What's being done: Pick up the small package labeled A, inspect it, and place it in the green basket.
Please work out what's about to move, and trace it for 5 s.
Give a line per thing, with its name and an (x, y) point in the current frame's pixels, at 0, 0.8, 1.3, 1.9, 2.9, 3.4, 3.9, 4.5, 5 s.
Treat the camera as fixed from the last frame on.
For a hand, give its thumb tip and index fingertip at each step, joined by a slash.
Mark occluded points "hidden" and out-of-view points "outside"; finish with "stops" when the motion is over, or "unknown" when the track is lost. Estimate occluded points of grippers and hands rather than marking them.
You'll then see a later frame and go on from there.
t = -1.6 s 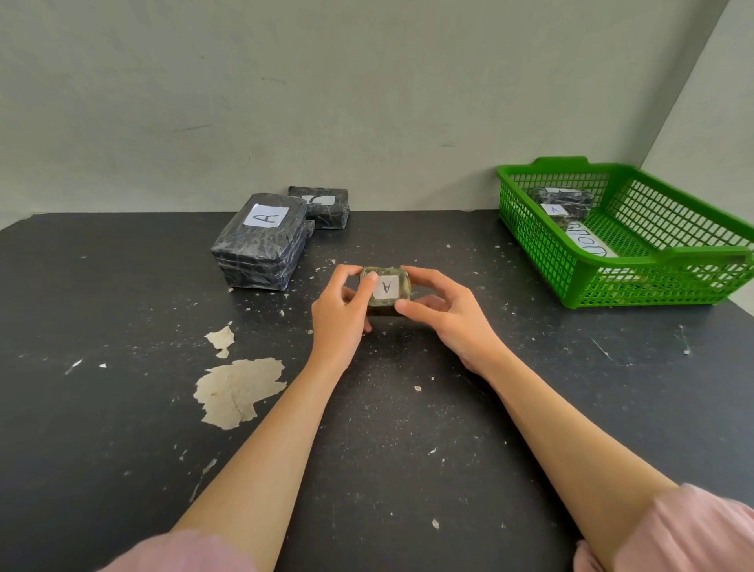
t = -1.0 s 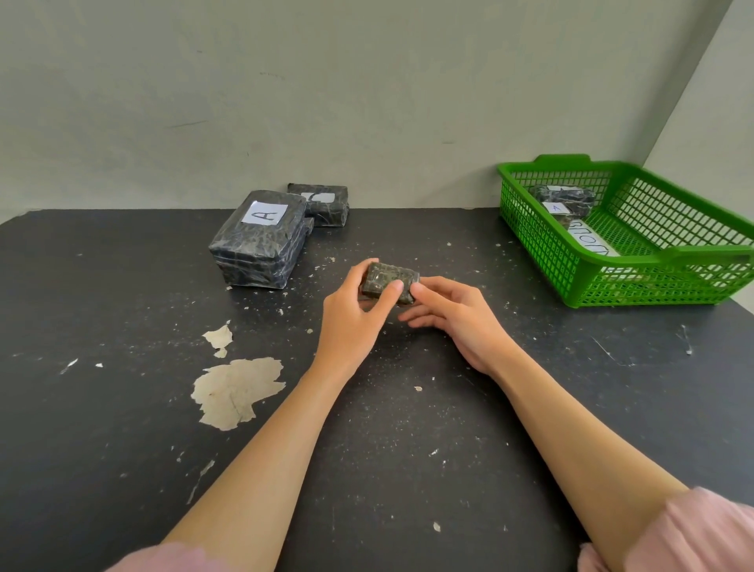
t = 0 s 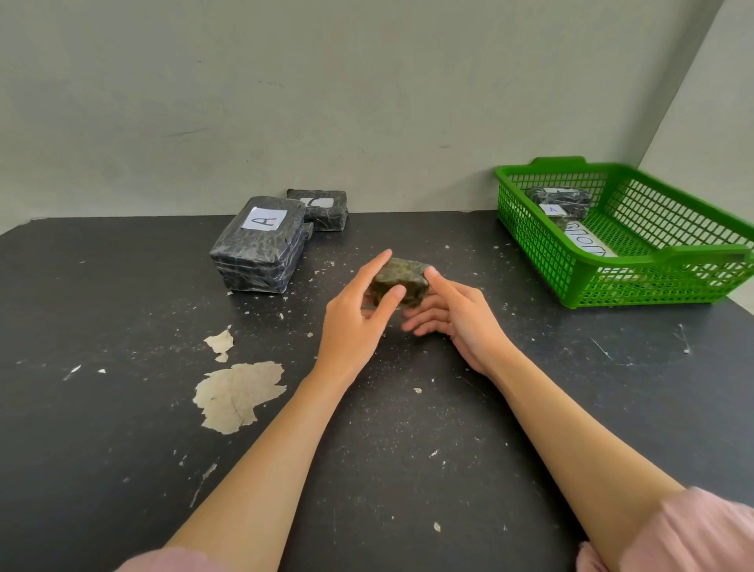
small olive-green wrapped package labeled A: (399, 282) (388, 294) (390, 295) (394, 291) (393, 290) (392, 288) (388, 309) (387, 294) (389, 296)
left hand: (401, 285)/(391, 250) (390, 280)/(379, 270) (373, 276)/(377, 267) (391, 291)/(386, 266) (390, 283)/(376, 258) (375, 272)/(383, 269) (366, 262)/(372, 320) (370, 267)/(386, 276) (373, 271)/(384, 279)
right hand: (423, 270)/(405, 290) (406, 295)/(403, 286) (408, 292)/(402, 286) (412, 287)/(405, 280) (412, 279)/(404, 292) (412, 274)/(402, 288) (402, 292)/(389, 298) (392, 295)/(392, 269) (395, 292)/(390, 275)

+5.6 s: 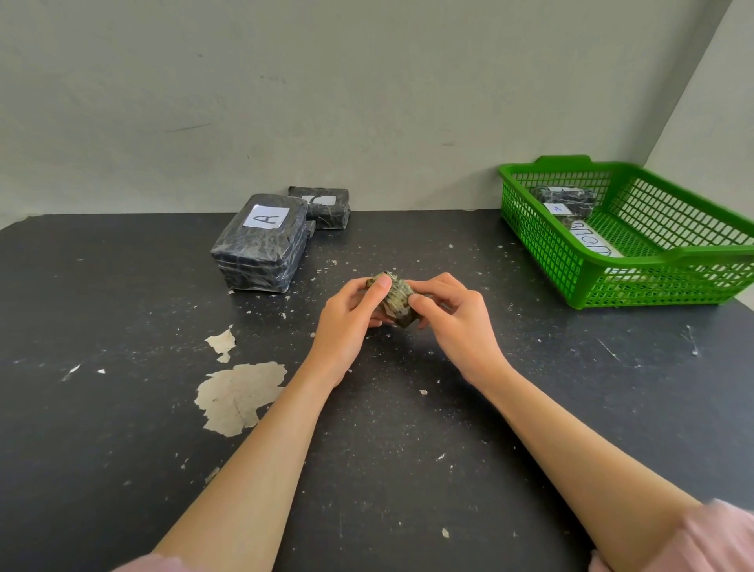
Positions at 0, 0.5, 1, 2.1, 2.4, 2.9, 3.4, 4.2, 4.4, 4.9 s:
small olive-green wrapped package labeled A: (396, 300) (395, 287) (402, 295) (401, 299) (436, 241) (641, 212) (598, 211) (613, 206) (615, 205) (629, 220)
left hand: (385, 277)/(390, 278) (412, 304)/(390, 264) (392, 287)/(391, 262) (376, 278)/(383, 268) (412, 216)/(422, 222) (551, 179)/(520, 172) (536, 186)/(517, 167) stops
right hand: (412, 292)/(401, 280) (422, 274)/(406, 275) (413, 289)/(406, 276) (422, 281)/(429, 263) (460, 220)/(447, 209) (654, 201)/(650, 194) (597, 220)/(594, 203) (598, 216)/(610, 201) (602, 214)/(608, 190) (610, 220)/(627, 199)

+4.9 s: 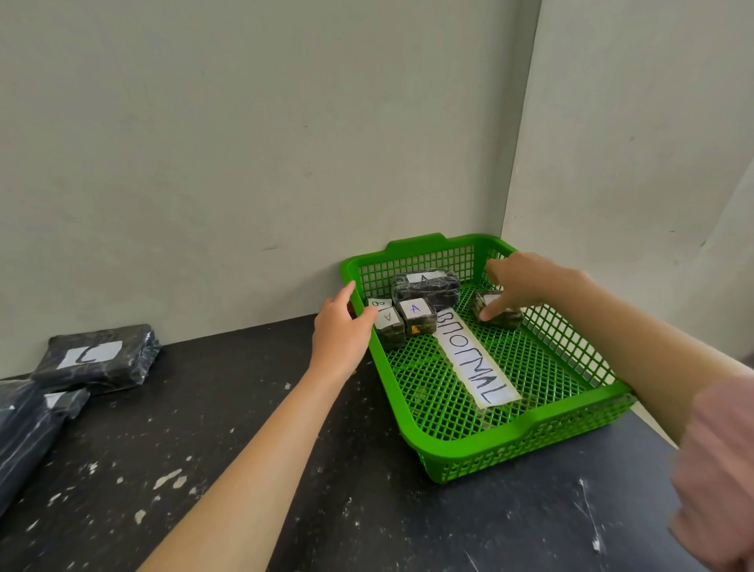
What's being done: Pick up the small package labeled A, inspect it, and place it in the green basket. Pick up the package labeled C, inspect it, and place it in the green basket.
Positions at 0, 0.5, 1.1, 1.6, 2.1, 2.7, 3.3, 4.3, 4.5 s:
small olive-green wrapped package labeled A: (497, 309) (475, 289) stops
black wrapped package labeled C: (97, 360) (97, 360) (97, 360) (97, 360) (97, 360) (92, 362) (99, 358) (103, 548) (92, 569)
left hand: (374, 299)/(353, 271) (375, 303)/(353, 274) (374, 301)/(351, 273) (207, 394)/(214, 370) (77, 508)/(75, 464) (75, 509)/(77, 465) (78, 508)/(78, 469) outside/(13, 510) outside
right hand: (477, 315)/(491, 282) (474, 295)/(472, 278) (482, 271)/(482, 261) (221, 317)/(233, 314) (81, 401)/(119, 336) (95, 387)/(118, 344) (90, 393)/(137, 330) outside/(151, 471) outside/(113, 479)

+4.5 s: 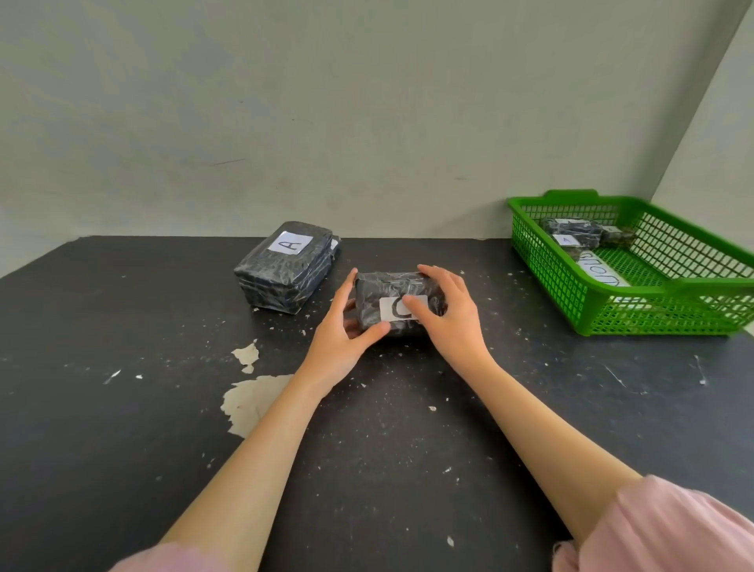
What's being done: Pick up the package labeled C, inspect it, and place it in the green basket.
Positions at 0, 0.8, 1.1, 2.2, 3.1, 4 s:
right hand: (405, 293)/(417, 260) (388, 285)/(392, 265) (402, 289)/(402, 265) (426, 332)/(421, 308) (384, 297)/(388, 271) (394, 326)/(401, 272)

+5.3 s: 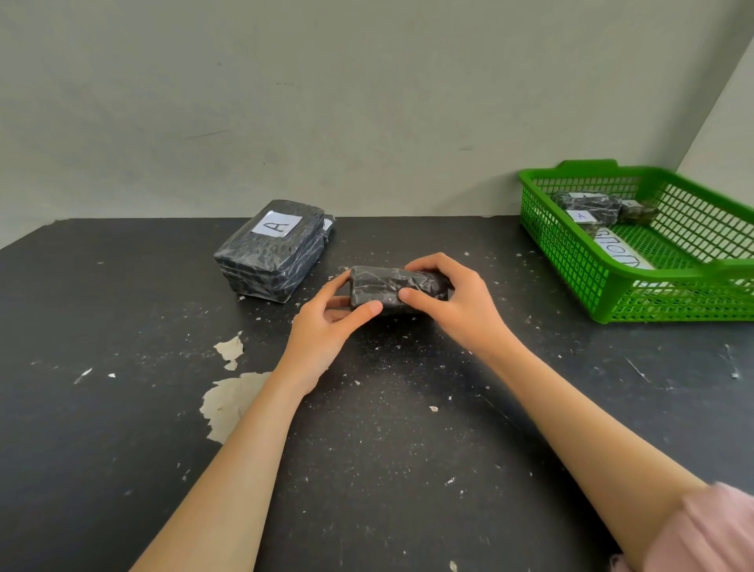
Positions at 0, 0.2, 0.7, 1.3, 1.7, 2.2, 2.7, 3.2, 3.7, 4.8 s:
black wrapped package labeled C: (398, 289) (398, 290) (396, 290) (371, 299) (366, 301) (368, 302) (372, 302) (371, 297) (392, 293) (365, 290)
left hand: (380, 301)/(355, 267) (378, 300)/(354, 265) (376, 294)/(352, 266) (383, 288)/(331, 254) (377, 281)/(329, 263) (338, 273)/(330, 265) (363, 285)/(333, 262) (390, 297)/(331, 254) (366, 289)/(355, 264) (372, 283)/(315, 260)
right hand: (400, 288)/(405, 265) (408, 287)/(407, 266) (427, 285)/(412, 263) (409, 272)/(384, 281) (410, 275)/(378, 281) (413, 272)/(382, 279) (417, 271)/(386, 278) (411, 278)/(406, 268) (431, 272)/(418, 273) (404, 287)/(397, 273)

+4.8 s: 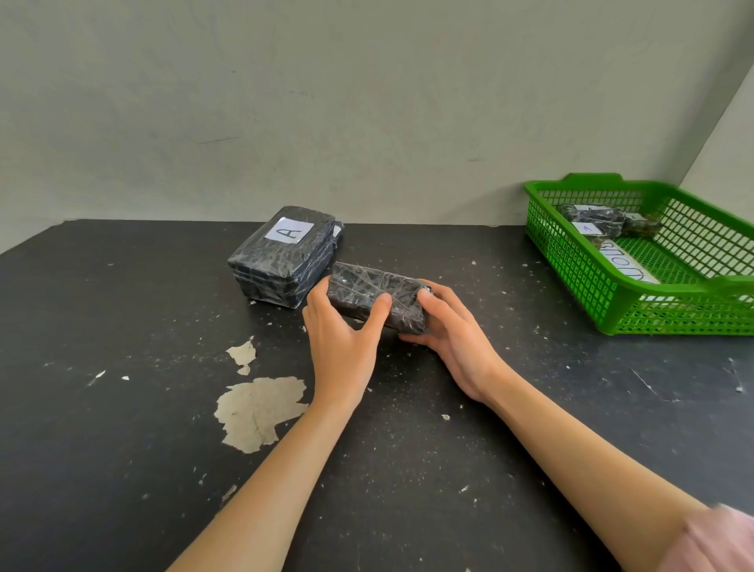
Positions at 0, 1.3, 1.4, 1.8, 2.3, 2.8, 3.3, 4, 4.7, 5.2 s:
black wrapped package labeled C: (378, 298) (409, 293) (410, 293) (407, 293) (407, 294) (401, 269) (375, 290) (375, 294) (382, 294) (386, 274)
left hand: (386, 292)/(330, 268) (393, 300)/(382, 283) (394, 301)/(381, 283) (392, 302)/(381, 283) (396, 304)/(381, 282) (376, 307)/(365, 255) (386, 290)/(352, 276) (368, 289)/(352, 288) (355, 277)/(355, 299) (382, 281)/(359, 270)
right hand: (418, 296)/(408, 282) (410, 302)/(420, 260) (412, 299)/(420, 260) (421, 292)/(420, 261) (423, 288)/(418, 264) (417, 288)/(436, 275) (392, 325)/(399, 273) (389, 329)/(397, 281) (398, 325)/(400, 279) (408, 276)/(420, 258)

